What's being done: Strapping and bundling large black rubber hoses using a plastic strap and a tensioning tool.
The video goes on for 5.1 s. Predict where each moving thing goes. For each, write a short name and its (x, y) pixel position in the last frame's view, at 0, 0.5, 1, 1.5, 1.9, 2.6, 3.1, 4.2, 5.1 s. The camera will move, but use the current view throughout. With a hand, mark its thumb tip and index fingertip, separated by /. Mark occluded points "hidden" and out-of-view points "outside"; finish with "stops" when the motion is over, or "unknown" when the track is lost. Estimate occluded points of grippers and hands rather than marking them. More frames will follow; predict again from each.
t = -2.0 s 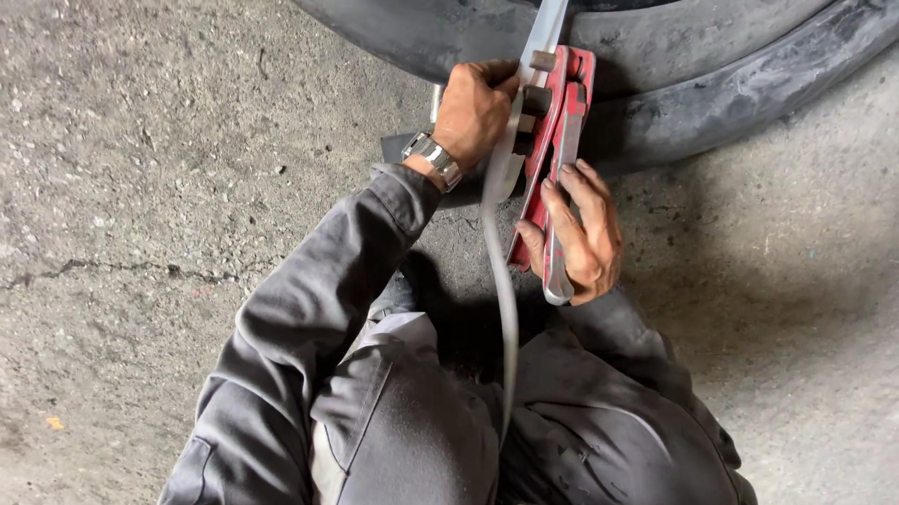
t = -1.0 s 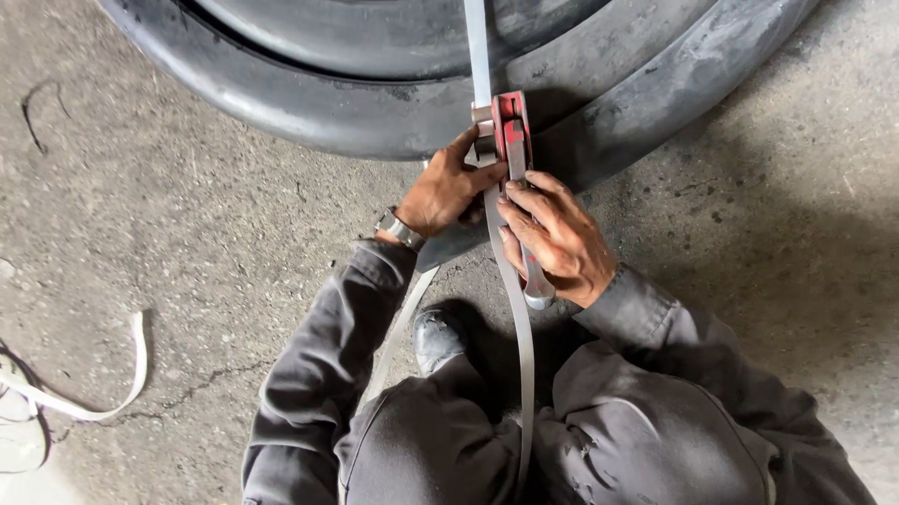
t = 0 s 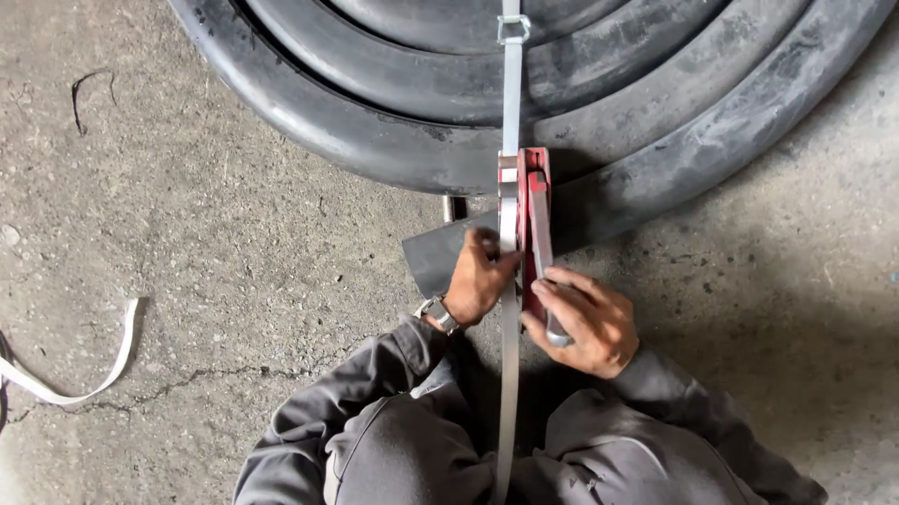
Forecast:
red strap tensioning tool: (532, 224) (541, 207) (550, 235) (534, 216) (525, 221) (519, 228) (520, 216) (476, 195) (520, 218)
white plastic strap length: (510, 330) (524, 321) (535, 341) (526, 334) (514, 350) (504, 347) (459, 288) (482, 265) (482, 265)
left hand: (517, 253)/(494, 235) (529, 275)/(522, 278) (536, 309)/(525, 298) (535, 311)/(544, 294) (527, 314)/(532, 301) (520, 315)/(528, 306) (477, 288)/(465, 260) (409, 237)/(402, 233) (530, 345)/(515, 302)
right hand: (527, 306)/(542, 277) (549, 240)/(554, 231) (562, 138)/(564, 118) (551, 265)/(547, 255) (525, 309)/(528, 299) (534, 145)/(542, 137) (518, 309)/(516, 299) (535, 149)/(544, 129) (513, 314)/(514, 305)

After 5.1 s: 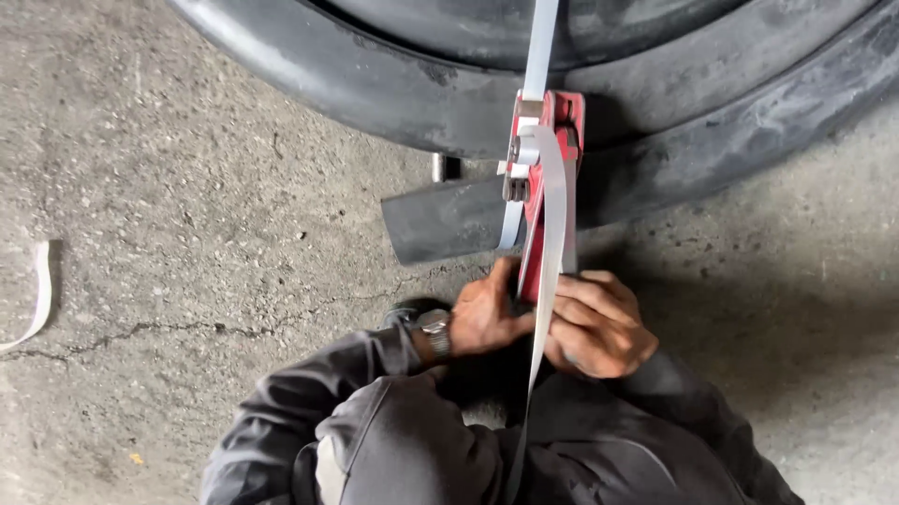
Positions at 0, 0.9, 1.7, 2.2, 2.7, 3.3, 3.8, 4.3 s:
red strap tensioning tool: (551, 182) (538, 187) (532, 186) (523, 175) (517, 184) (535, 171) (556, 157) (556, 157)
left hand: (542, 324)/(526, 274) (544, 309)/(535, 271) (543, 303)/(534, 295) (525, 287)/(521, 287) (523, 308)/(518, 295) (544, 286)/(529, 286) (449, 51)/(435, 36) outside
right hand: (543, 315)/(546, 307) (550, 321)/(557, 312) (577, 288)/(585, 273) (594, 184)/(600, 173) (518, 326)/(513, 308) (624, 122)/(627, 62) (658, 243)/(657, 193) outside

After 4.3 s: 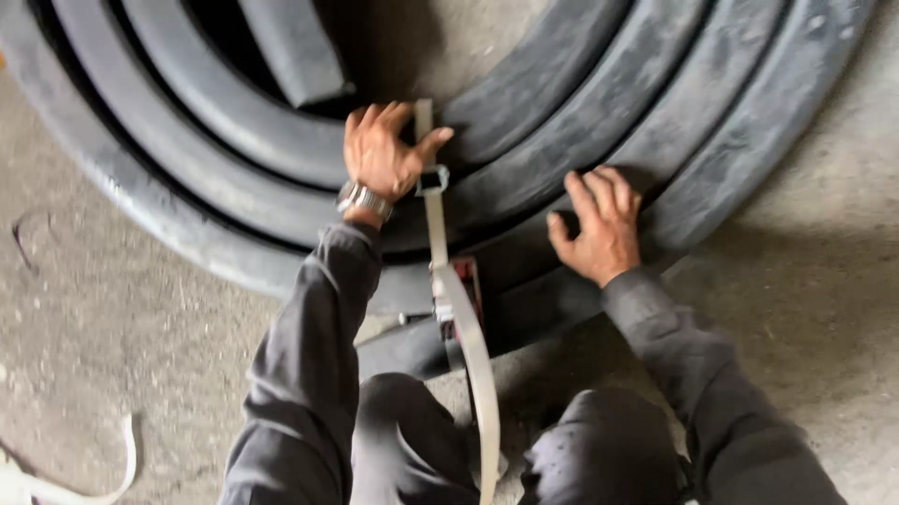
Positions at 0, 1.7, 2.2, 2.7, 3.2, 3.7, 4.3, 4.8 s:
red strap tensioning tool: (461, 309) (461, 309) (461, 309) (461, 309) (461, 309) (462, 233) (465, 252) (425, 253)
white plastic strap length: (482, 379) (482, 379) (503, 373) (497, 362) (479, 337) (438, 365) (430, 378) (415, 366)
large metal scissors: hidden (669, 63) (699, 236) (804, 265) (574, 150) (531, 181) stops
left hand: (452, 133)/(415, 117) (478, 101)/(467, 94) (502, 200)/(467, 185) (526, 290)/(497, 259) (470, 386)/(482, 365) (402, 434)/(418, 405) (391, 437)/(405, 410) (389, 428)/(393, 396)
right hand: (555, 213)/(572, 174) (681, 86)/(694, 85) (694, 197)/(650, 220) (842, 210)/(742, 222) (564, 163)/(589, 121) (446, 347)/(441, 328) (419, 85)/(442, 120) (420, 295)/(416, 290)

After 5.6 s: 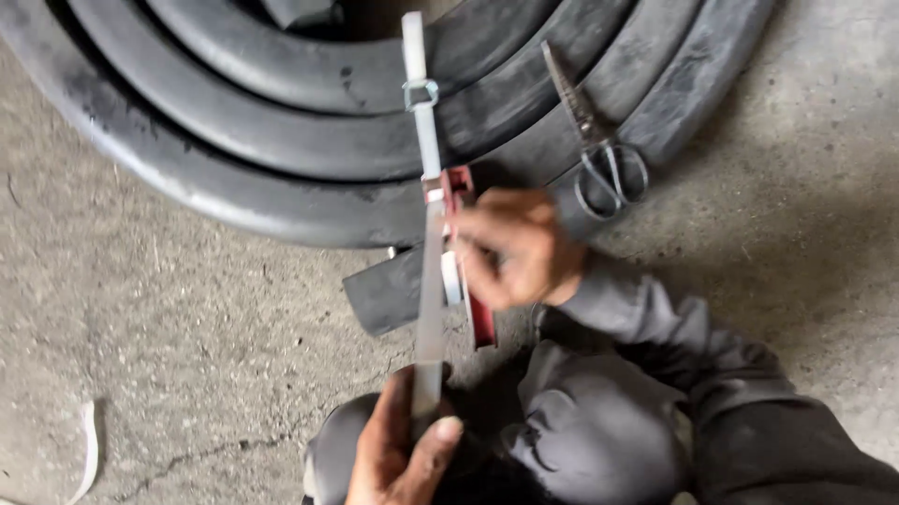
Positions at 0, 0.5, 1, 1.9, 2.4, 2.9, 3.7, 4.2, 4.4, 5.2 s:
red strap tensioning tool: (464, 238) (560, 183) (560, 183) (560, 183) (560, 183) (560, 183) (560, 183) (560, 183) (560, 183) (532, 167)
white plastic strap length: (428, 358) (364, 135) (282, 186) (292, 199) (316, 173) (331, 172) (330, 205) (320, 276) (304, 301) (258, 201)
large metal scissors: (593, 140) (593, 140) (665, 94) (626, 117) (625, 115) (635, 98) (600, 60) (668, 19) (710, 15) outside
left hand: (450, 425)/(425, 370) (360, 202)/(286, 132) (504, 129)/(472, 131) (503, 143)/(484, 149) (504, 146)/(486, 152) (506, 146)/(494, 154) (510, 158)/(491, 163) (503, 175)/(478, 178) (484, 192)/(473, 199) (453, 142)/(454, 132)
right hand: (464, 236)/(445, 217) (634, 167)/(650, 122) (641, 162)/(670, 110) (636, 145)/(608, 178) (637, 144)/(610, 197) (639, 142)/(604, 196) (576, 148)/(612, 163) (633, 119)/(643, 108) (684, 109)/(714, 53) (529, 223)/(544, 170)

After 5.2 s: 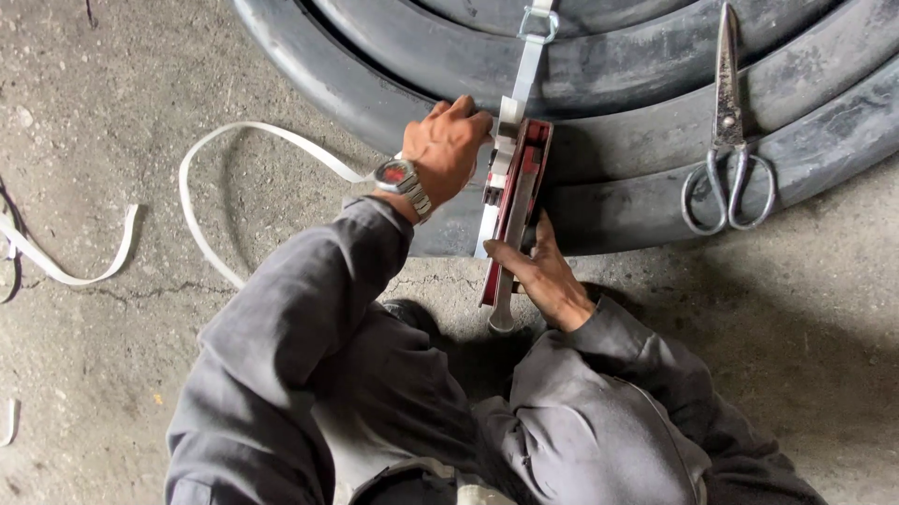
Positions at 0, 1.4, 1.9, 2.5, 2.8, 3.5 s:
red strap tensioning tool: (517, 203) (508, 221) (518, 221) (669, 169) (673, 201) (646, 197)
white plastic strap length: (253, 125) (281, 179) (281, 179) (281, 179) (336, 169) (406, 139)
left hand: (470, 141)/(476, 132) (533, 345)/(509, 321) (480, 318)/(489, 299) (617, 296)/(615, 269) (594, 204)/(630, 123) (555, 154)/(573, 122)
right hand: (493, 253)/(547, 206) (482, 275)/(497, 224) (476, 269)/(539, 216) (619, 228)/(679, 177) (676, 226)/(692, 173) (722, 216)/(625, 211)

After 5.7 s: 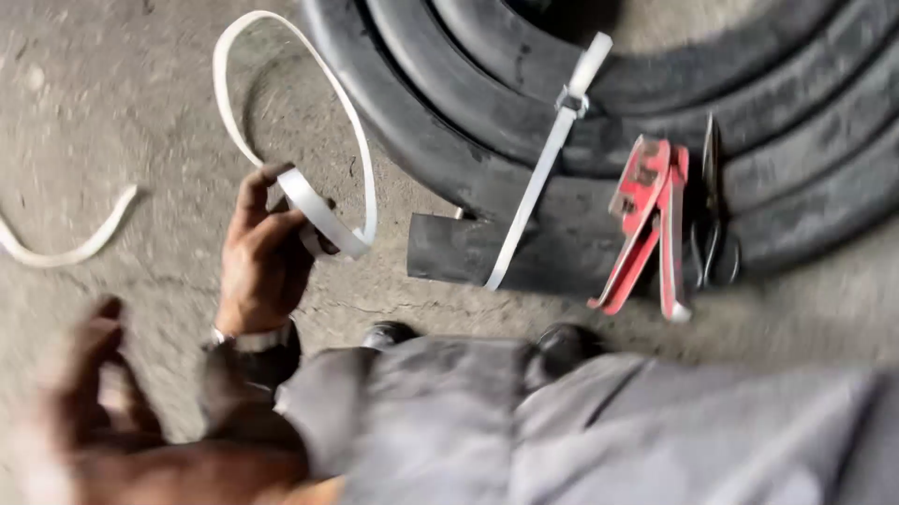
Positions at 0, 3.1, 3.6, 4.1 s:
red strap tensioning tool: (650, 217) (650, 217) (611, 212) (612, 193)
white plastic strap length: (344, 105) hidden hidden (451, 204)
large metal scissors: (714, 208) (668, 194) (639, 172) (629, 154)
right hand: (247, 95)/(229, 31) (662, 213)/(680, 189) (612, 192)/(651, 166) (613, 174)/(619, 159)

